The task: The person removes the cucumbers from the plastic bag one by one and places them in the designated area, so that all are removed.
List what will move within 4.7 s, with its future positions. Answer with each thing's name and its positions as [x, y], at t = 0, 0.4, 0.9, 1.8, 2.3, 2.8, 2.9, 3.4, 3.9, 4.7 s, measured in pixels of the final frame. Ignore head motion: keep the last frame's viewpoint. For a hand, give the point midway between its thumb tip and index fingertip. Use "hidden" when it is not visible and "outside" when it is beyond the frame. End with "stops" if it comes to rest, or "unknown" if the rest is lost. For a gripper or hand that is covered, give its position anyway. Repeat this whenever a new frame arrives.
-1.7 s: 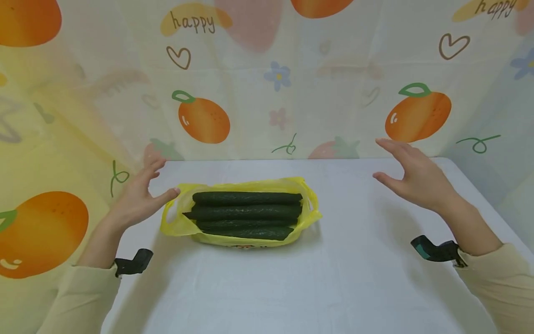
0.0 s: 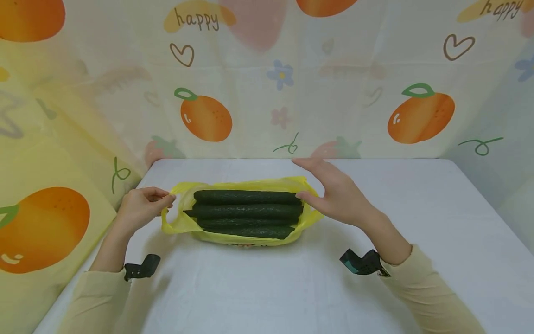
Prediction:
dark green cucumber: [244, 211] [244, 211] [244, 211] [244, 211] [242, 211] [242, 212] [242, 212] [243, 210] [242, 204] [245, 180]
right hand: [291, 180] [271, 184] [254, 194] [250, 207] [248, 212] [247, 212] [247, 212] [246, 208] [251, 198] [269, 176]

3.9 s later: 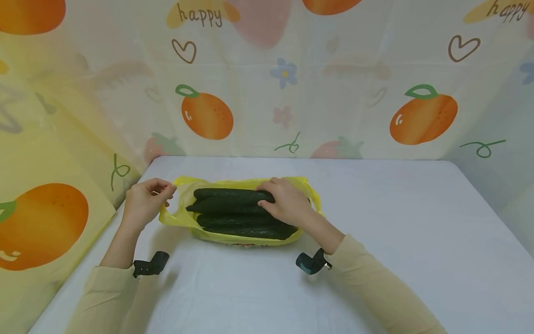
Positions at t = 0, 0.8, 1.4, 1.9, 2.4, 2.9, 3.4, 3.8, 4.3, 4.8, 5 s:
dark green cucumber: [244, 203] [248, 179] [284, 166] [318, 156] [345, 155] [358, 167] [363, 175] [364, 179] [364, 181] stops
right hand: [253, 197] [271, 176] [305, 166] [338, 157] [361, 157] [373, 168] [375, 174] [377, 179] [376, 180] stops

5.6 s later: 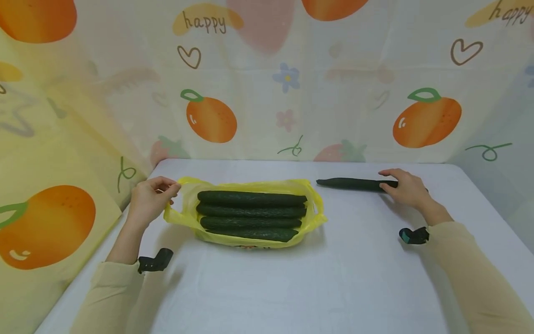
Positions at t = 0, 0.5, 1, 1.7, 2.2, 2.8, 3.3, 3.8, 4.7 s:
right hand: [374, 180] [367, 174] [358, 167] [332, 161] [305, 158] [269, 158] [247, 164] [243, 176] [245, 191]

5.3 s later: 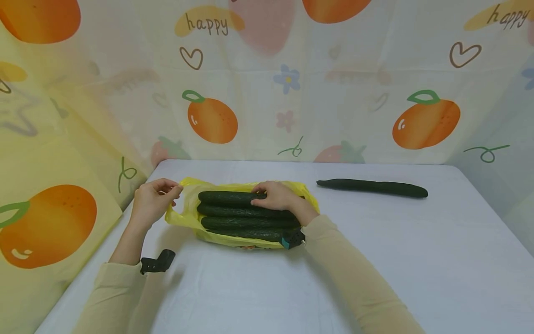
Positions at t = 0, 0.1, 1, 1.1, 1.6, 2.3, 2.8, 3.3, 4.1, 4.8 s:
dark green cucumber: [252, 199] [252, 199] [252, 199] [251, 199] [249, 199] [243, 198] [236, 197] [243, 190] [277, 174] [318, 166]
right hand: [246, 198] [246, 198] [246, 198] [246, 198] [245, 198] [238, 198] [233, 197] [242, 191] [274, 175] [314, 168]

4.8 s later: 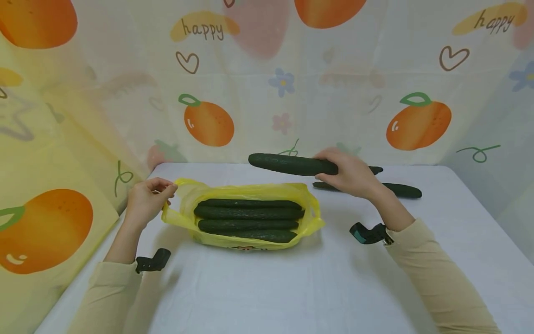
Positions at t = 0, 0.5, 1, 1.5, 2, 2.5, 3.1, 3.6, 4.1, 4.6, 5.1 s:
dark green cucumber: [313, 167] [337, 172] [353, 181] [366, 190] [368, 194] stops
right hand: [309, 170] [333, 174] [349, 182] [360, 191] [362, 195] [363, 195] [367, 195] [366, 196] [366, 195] [366, 194] [363, 187]

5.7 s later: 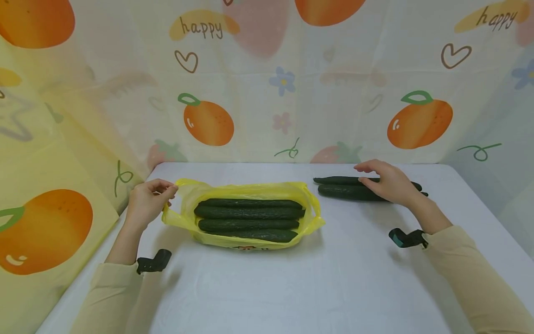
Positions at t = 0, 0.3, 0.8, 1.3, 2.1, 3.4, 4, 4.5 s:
right hand: [352, 175] [345, 173] [325, 171] [296, 171] [249, 184] [232, 216] [229, 224] [231, 225]

